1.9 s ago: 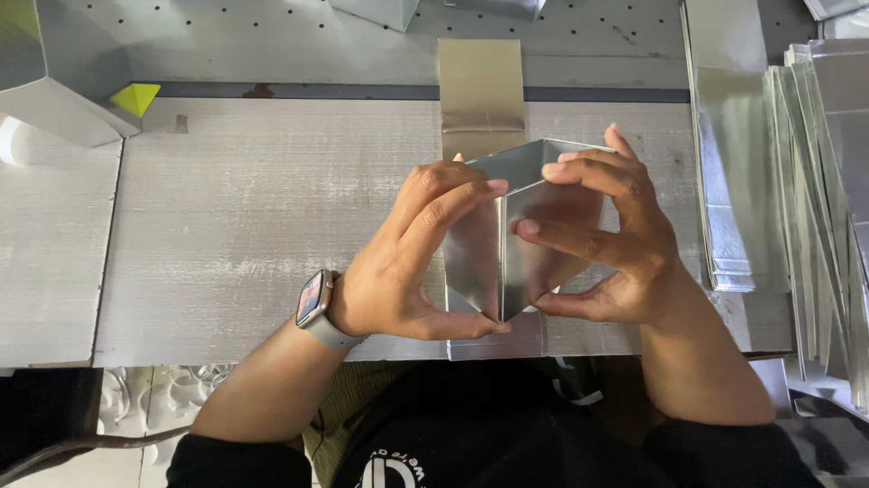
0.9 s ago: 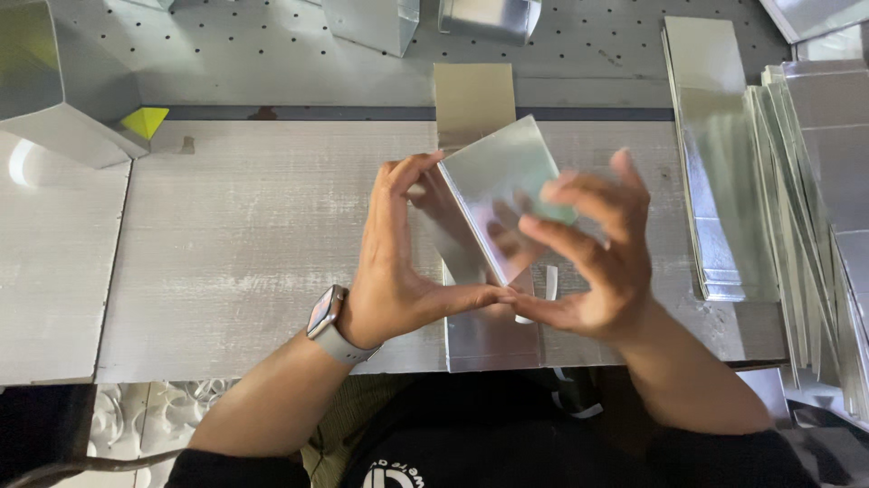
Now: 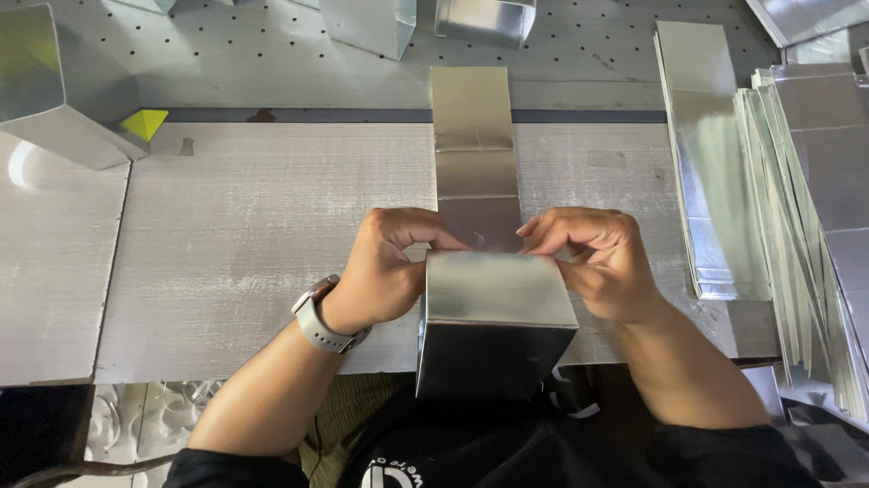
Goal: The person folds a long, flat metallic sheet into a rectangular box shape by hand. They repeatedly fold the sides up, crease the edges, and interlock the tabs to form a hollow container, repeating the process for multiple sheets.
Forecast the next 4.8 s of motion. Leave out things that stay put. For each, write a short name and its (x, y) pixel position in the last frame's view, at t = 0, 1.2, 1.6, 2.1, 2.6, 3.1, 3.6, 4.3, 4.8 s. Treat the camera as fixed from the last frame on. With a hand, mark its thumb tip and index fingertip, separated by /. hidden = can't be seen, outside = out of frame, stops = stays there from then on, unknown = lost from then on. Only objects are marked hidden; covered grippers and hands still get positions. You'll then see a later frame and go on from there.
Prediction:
folded silver box sleeve: (494, 323) (502, 207) (529, 332) hidden hidden hidden hidden hidden hidden
creased silver sheet: (477, 190) (477, 190) (477, 190) (477, 190) (479, 218) (482, 227) (486, 229) (485, 230) (487, 237)
white tape backing strip: (543, 298) (543, 298) (543, 298) (543, 298) (525, 320) hidden hidden hidden hidden
left hand: (471, 260)/(475, 261) (456, 235)/(446, 199) (316, 146)/(333, 112) (467, 260)/(472, 242) (464, 371)/(469, 299) (478, 419)/(474, 301) (480, 393)/(480, 290) (478, 343)/(480, 309) (481, 360)/(472, 348)
right hand: (522, 266)/(533, 268) (573, 227)/(568, 226) (576, 284)/(586, 286) (547, 236)/(529, 190) (499, 359)/(508, 309) (531, 335)/(525, 294) (500, 386)/(511, 333) (495, 342)/(503, 315) (511, 363)/(507, 297)

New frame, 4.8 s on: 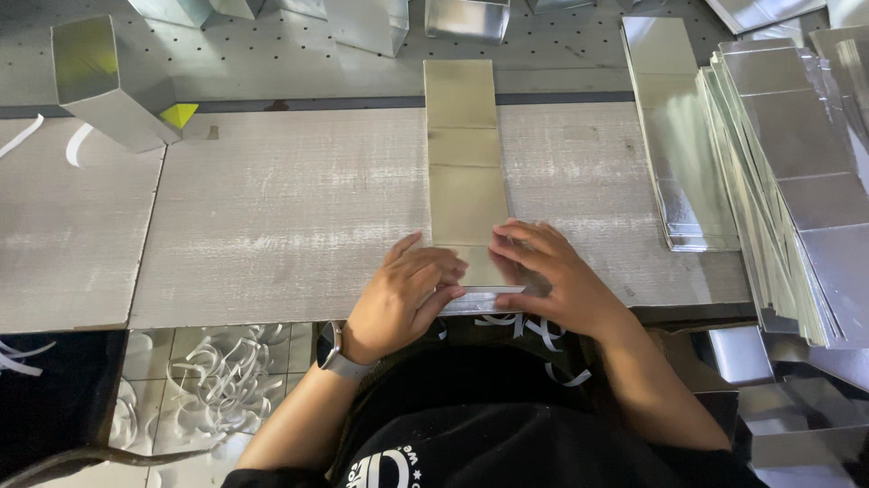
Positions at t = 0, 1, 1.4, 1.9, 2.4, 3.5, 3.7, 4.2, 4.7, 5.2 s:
creased silver sheet: (467, 187) (480, 231) (501, 230) (497, 201) (492, 207) (424, 160) (418, 153) (414, 148) stops
left hand: (465, 294)/(457, 286) (460, 316)/(448, 311) (453, 288)/(443, 278) (439, 263)/(441, 231) (477, 264)/(454, 230) (472, 292)/(482, 287) (475, 292)/(488, 288) (487, 291)/(492, 287) stops
right hand: (494, 305)/(490, 247) (504, 293)/(511, 223) (526, 284)/(535, 309) (524, 246)/(535, 237) (517, 263)/(544, 222) (497, 295)/(498, 289) (500, 289)/(499, 284) (502, 292)/(501, 281) (504, 282)/(497, 277) (500, 284)/(496, 281)

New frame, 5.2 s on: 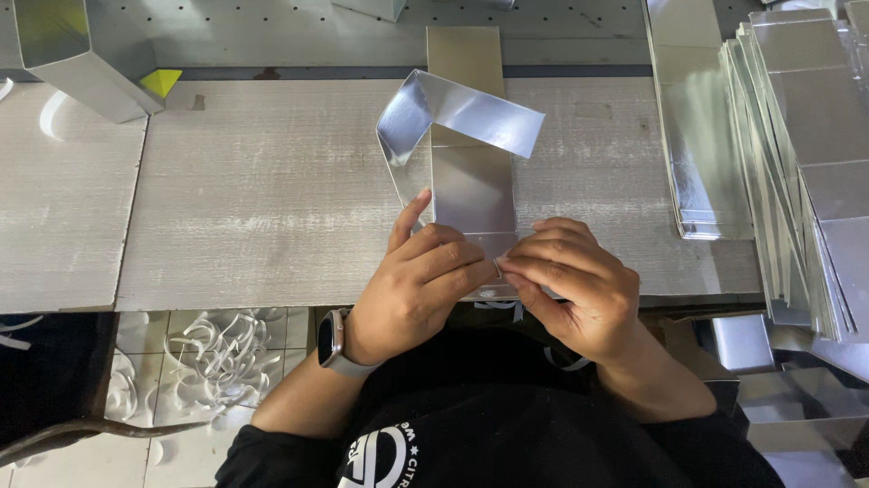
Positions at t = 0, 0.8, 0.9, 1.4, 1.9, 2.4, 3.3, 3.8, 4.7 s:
creased silver sheet: (411, 126) (404, 131) (401, 134) (405, 173) (461, 247) (502, 258) (500, 264) (497, 261) (488, 246)
white tape backing strip: hidden (495, 263) (498, 264) (577, 324) hidden hidden hidden hidden hidden
left hand: (490, 278)/(495, 270) (488, 270)/(493, 266) (488, 273)/(495, 268) (377, 247)/(339, 223) (395, 381)/(319, 250) (473, 377)/(454, 204) (488, 369)/(477, 211) (487, 369)/(475, 206) (496, 349)/(454, 201)
right hand: (507, 272)/(502, 269) (501, 269)/(501, 266) (499, 267)/(506, 267) (635, 327)/(612, 324) (587, 281)/(620, 153) (535, 366)/(532, 266) (522, 362)/(501, 257) (519, 352)/(500, 252) (498, 344)/(488, 241)

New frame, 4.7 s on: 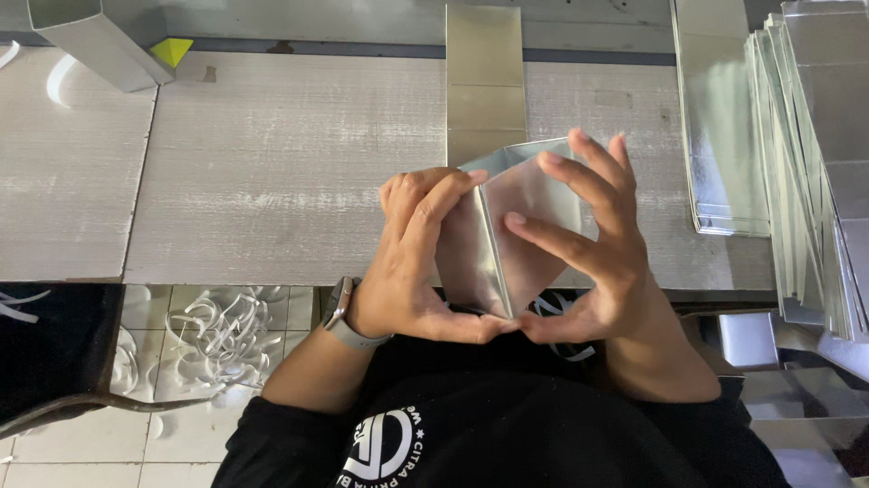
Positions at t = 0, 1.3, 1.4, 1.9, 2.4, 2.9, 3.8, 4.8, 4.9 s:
creased silver sheet: (509, 228) (502, 309) (490, 304) (513, 201) (512, 271) hidden hidden hidden hidden
creased silver sheet: (485, 111) (485, 111) (485, 111) (485, 111) (485, 111) (485, 111) (487, 152) stops
left hand: (513, 333)/(477, 180) (475, 276)/(474, 265) (482, 267)/(474, 262) (468, 256)/(436, 158) (385, 211)/(399, 145) (420, 216)/(425, 176) (482, 290)/(472, 248) (471, 270)/(470, 259) (481, 266)/(478, 257)
right hand: (515, 328)/(509, 224) (567, 278)/(539, 265) (584, 330)/(530, 235) (569, 243)/(586, 212) (567, 268)/(576, 268) (642, 172)/(660, 38) (495, 292)/(508, 246) (501, 296)/(509, 209) (509, 276)/(515, 213)

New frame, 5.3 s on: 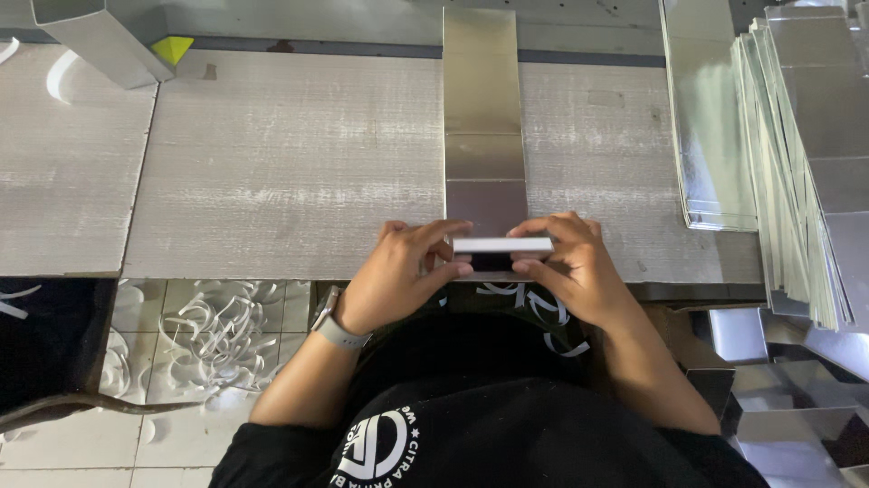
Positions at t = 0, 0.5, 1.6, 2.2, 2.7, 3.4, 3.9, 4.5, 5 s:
creased silver sheet: (483, 152) (488, 160) (494, 199) (530, 181) (503, 200) (466, 130) (473, 134) (484, 139) (484, 138)
left hand: (467, 271)/(471, 224) (481, 268)/(462, 265) (469, 238)/(443, 227) (490, 209)/(477, 162) (483, 221)/(477, 220) (475, 251)/(481, 240) (491, 253)/(509, 249) (503, 265)/(505, 261) (511, 269)/(509, 263)
right hand: (512, 269)/(523, 273) (502, 295)/(528, 191) (499, 226)/(533, 193) (568, 201)/(601, 187) (541, 228)/(553, 201) (636, 185)/(664, 157) (521, 254)/(522, 251) (521, 257)/(515, 256) (523, 258)/(518, 257)

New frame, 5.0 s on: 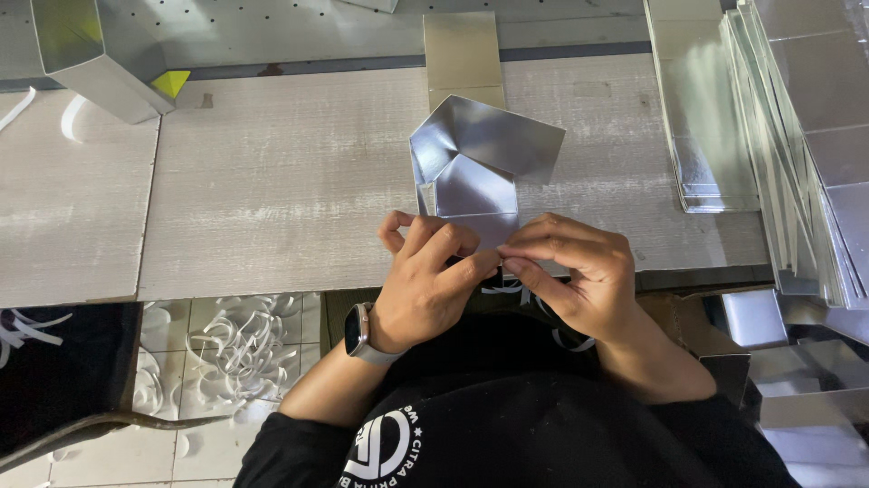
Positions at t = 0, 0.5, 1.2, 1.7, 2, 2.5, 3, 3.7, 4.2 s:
creased silver sheet: (455, 142) (453, 142) (427, 170) (439, 240) (494, 264) (489, 244) (488, 250) (492, 260) (488, 260)
white tape backing strip: hidden (503, 247) (617, 286) hidden hidden hidden hidden hidden hidden
left hand: (495, 267)/(494, 262) (496, 257)/(500, 252) (333, 230)/(349, 232) (259, 249)/(286, 239) (357, 225)/(371, 213) (456, 351)/(443, 193) (459, 338)/(453, 189) (464, 347)/(456, 208) (465, 345)/(457, 208)
right hand: (503, 257)/(498, 255) (502, 250)/(507, 247) (619, 283)/(610, 285) (585, 249)/(646, 132) (577, 319)/(576, 192) (552, 320)/(546, 236) (517, 322)/(504, 250) (511, 342)/(505, 272) (504, 333)/(496, 266)

